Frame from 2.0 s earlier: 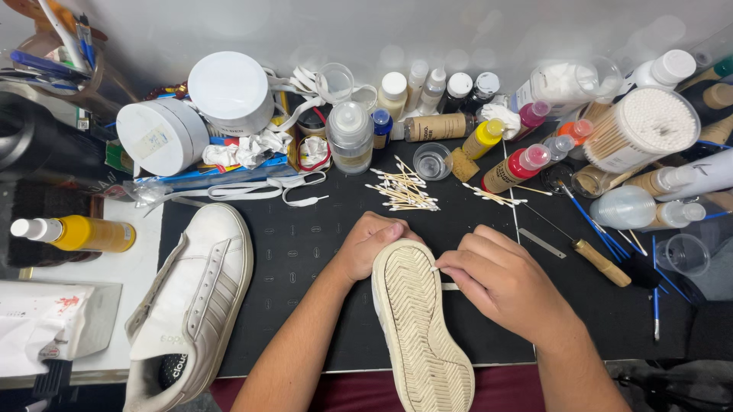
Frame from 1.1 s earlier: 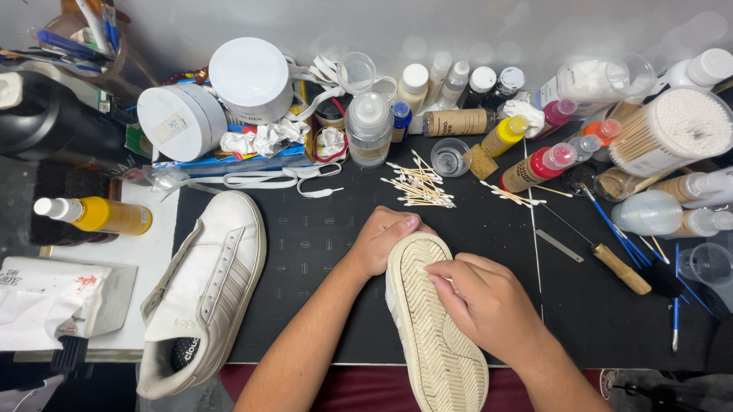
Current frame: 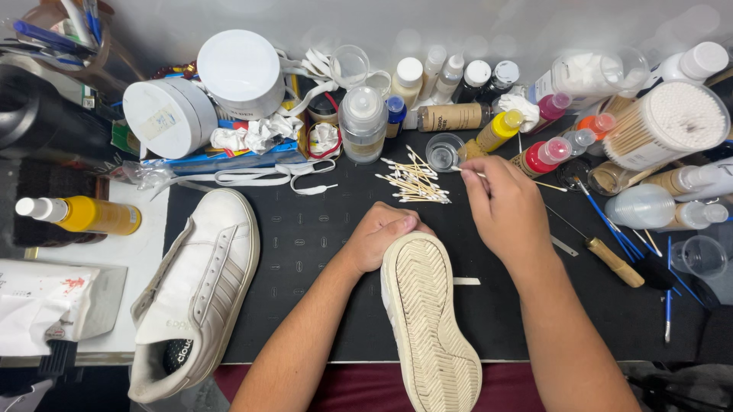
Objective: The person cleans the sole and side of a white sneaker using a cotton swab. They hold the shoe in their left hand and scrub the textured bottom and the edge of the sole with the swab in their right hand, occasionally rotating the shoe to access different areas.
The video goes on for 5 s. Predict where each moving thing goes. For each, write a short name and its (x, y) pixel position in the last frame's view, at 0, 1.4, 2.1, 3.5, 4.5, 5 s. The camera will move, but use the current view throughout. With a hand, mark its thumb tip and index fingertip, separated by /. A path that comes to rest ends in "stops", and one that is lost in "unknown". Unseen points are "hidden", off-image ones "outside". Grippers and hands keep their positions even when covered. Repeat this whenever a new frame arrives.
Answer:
wooden cotton swab: (470, 172) (456, 278) (440, 188) (444, 216) stops
wooden cotton swab: hidden hidden hidden (505, 208) (463, 177) (458, 279)
right hand: (465, 175)/(466, 170) (461, 288)/(461, 273) (448, 214)/(446, 191) (510, 220)/(510, 208) (465, 181)/(467, 176) (467, 283)/(462, 271)

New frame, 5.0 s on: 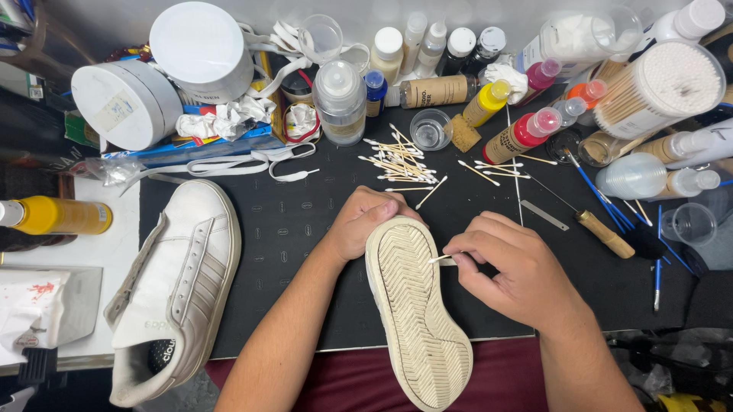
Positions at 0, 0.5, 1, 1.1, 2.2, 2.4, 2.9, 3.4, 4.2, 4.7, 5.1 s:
wooden cotton swab: (448, 257) (437, 267) (435, 269) (436, 272) (448, 167) (459, 252) (444, 266) (436, 282) (421, 271) (407, 287) (407, 288)
left hand: (397, 201)/(420, 222) (388, 225)/(420, 225) (395, 219)/(421, 224) (395, 220)/(421, 224) (393, 219)/(420, 222) (393, 220)/(420, 223) (391, 221)/(420, 225) (392, 220)/(419, 225) stops
right hand: (457, 262)/(452, 249) (444, 281)/(440, 265) (440, 285)/(437, 269) (440, 278)/(439, 266) (449, 176)/(445, 166) (453, 260)/(447, 248) (451, 282)/(446, 263) (438, 290)/(438, 277) (421, 286)/(417, 267) (415, 294)/(410, 282) (421, 286)/(416, 273)

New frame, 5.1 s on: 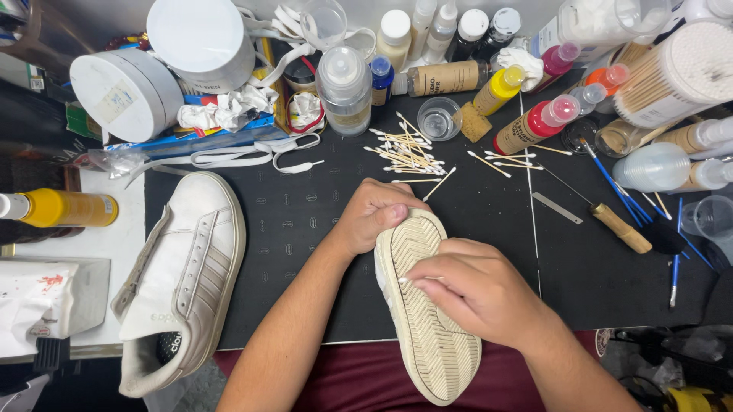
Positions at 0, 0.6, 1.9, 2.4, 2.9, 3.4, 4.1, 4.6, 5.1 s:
wooden cotton swab: (412, 280) (467, 136) (446, 268) (441, 269) (446, 265) (439, 281) (444, 282) (436, 276) (430, 273)
right hand: (427, 279)/(422, 266) (464, 136)/(470, 129) (459, 278)/(449, 261) (455, 281)/(444, 264) (451, 276)/(446, 262) (438, 290)/(440, 277) (441, 289)/(442, 277) (432, 280)/(430, 269) (431, 280)/(431, 268)

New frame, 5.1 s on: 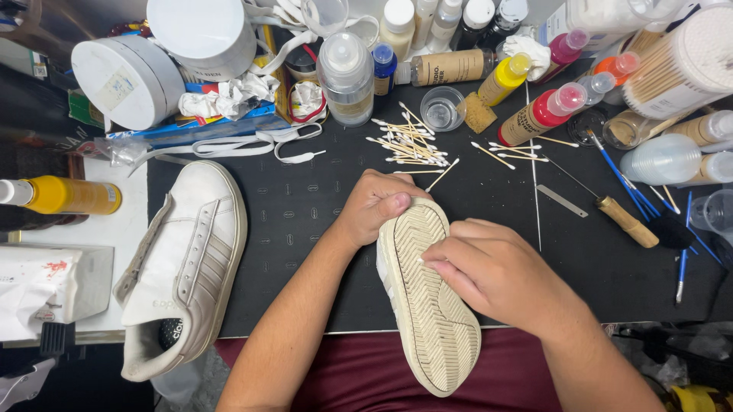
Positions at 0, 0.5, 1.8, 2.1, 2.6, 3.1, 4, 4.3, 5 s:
wooden cotton swab: (432, 263) (412, 278) (465, 246) (447, 263) (445, 262) (450, 275) (434, 266) (414, 282) (455, 186)
right hand: (433, 271)/(433, 259) (418, 280)/(419, 271) (461, 250)/(454, 239) (452, 271)/(449, 255) (450, 268)/(449, 257) (445, 277)/(448, 266) (432, 270)/(433, 257) (418, 291)/(410, 276) (448, 190)/(445, 181)

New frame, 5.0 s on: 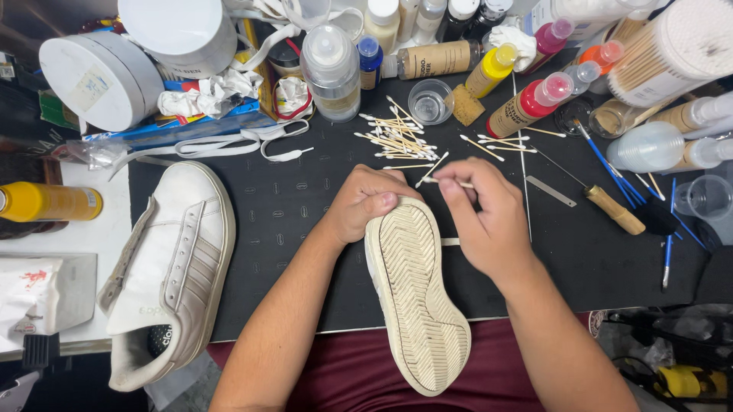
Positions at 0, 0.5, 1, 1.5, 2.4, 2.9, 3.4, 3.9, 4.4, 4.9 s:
wooden cotton swab: (482, 149) (482, 149) (482, 149) (473, 156) (440, 106) (434, 101) (476, 209) (436, 269) (428, 269) (423, 273)
right hand: (441, 186)/(437, 177) (435, 198)/(429, 181) (423, 174)/(426, 162) (483, 165)/(487, 160) (455, 127)/(458, 115) (440, 105)/(444, 104) (495, 207)/(483, 203) (446, 281)/(445, 262) (442, 281)/(435, 263) (436, 283)/(427, 268)

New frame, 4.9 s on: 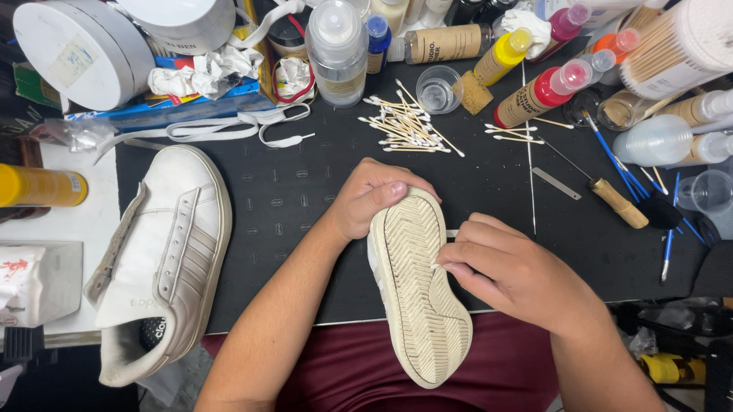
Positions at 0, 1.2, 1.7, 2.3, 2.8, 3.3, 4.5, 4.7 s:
wooden cotton swab: (441, 265) (433, 269) (437, 267) (460, 111) (430, 82) (466, 252) (434, 264) (447, 269)
right hand: (449, 275)/(441, 259) (437, 279)/(437, 263) (438, 280)/(440, 265) (458, 112)/(460, 106) (433, 82)/(438, 82) (459, 257)/(456, 241) (436, 278)/(436, 263) (444, 277)/(448, 264)

